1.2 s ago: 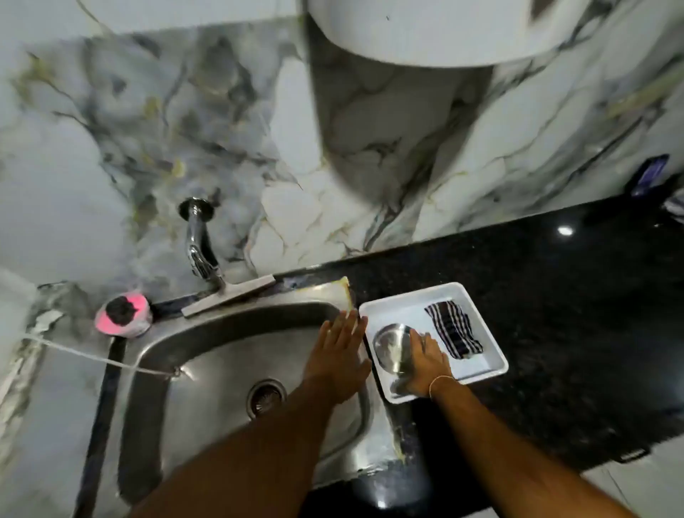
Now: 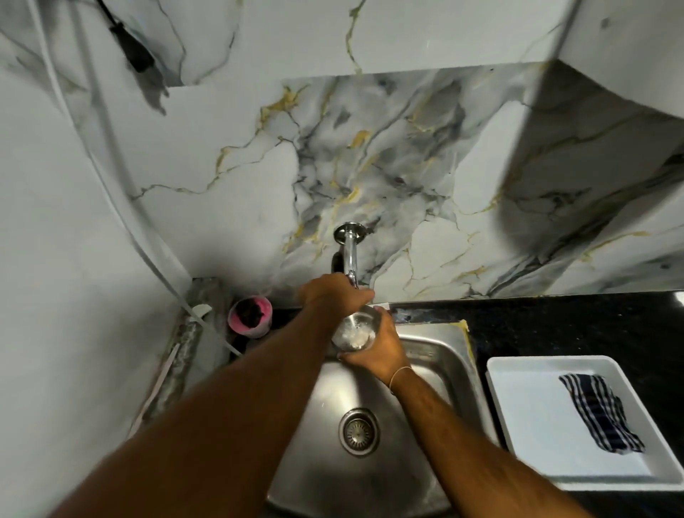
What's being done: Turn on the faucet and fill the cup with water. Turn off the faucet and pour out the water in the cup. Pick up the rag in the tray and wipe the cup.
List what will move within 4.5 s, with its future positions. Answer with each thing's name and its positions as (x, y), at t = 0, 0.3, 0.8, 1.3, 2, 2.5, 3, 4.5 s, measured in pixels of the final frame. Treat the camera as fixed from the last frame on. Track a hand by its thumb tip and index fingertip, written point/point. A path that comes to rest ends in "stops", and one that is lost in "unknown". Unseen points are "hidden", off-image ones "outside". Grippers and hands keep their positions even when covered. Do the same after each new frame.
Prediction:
stainless steel cup: (355, 330) (345, 335) (337, 332) (347, 337) (359, 354) (369, 370) (376, 363) (354, 404)
dark striped rag: (601, 412) (601, 412) (601, 412) (601, 412) (601, 412) (601, 412) (601, 412) (360, 413)
left hand: (373, 293)/(350, 296) (360, 301)/(353, 305) (362, 296)/(351, 300) (362, 298)/(344, 300) (365, 291)/(346, 293) (336, 348)/(363, 364) (403, 373)/(388, 351) (361, 349)/(376, 372)
right hand: (337, 359)/(371, 309) (330, 369)/(359, 316) (327, 364)/(355, 313) (341, 375)/(361, 320) (382, 387)/(377, 326) (355, 408)/(386, 343) (512, 395)/(543, 377) (363, 455)/(371, 440)

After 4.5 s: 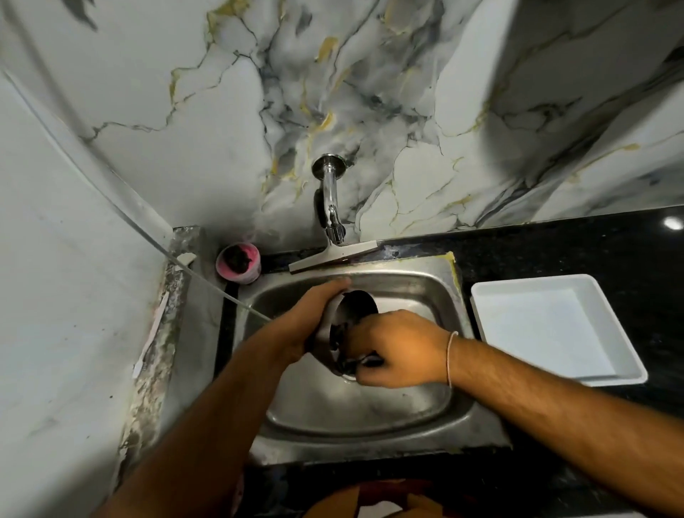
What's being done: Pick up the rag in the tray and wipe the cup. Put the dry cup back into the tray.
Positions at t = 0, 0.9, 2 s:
stainless steel cup: (344, 332) (351, 351) (522, 323)
dark striped rag: (351, 340) (362, 356) (567, 310)
left hand: (348, 281)/(364, 302) (376, 309)/(378, 343) (510, 294)/(510, 292)
right hand: (353, 374)/(360, 361) (395, 345)/(369, 344) (555, 338)/(560, 312)

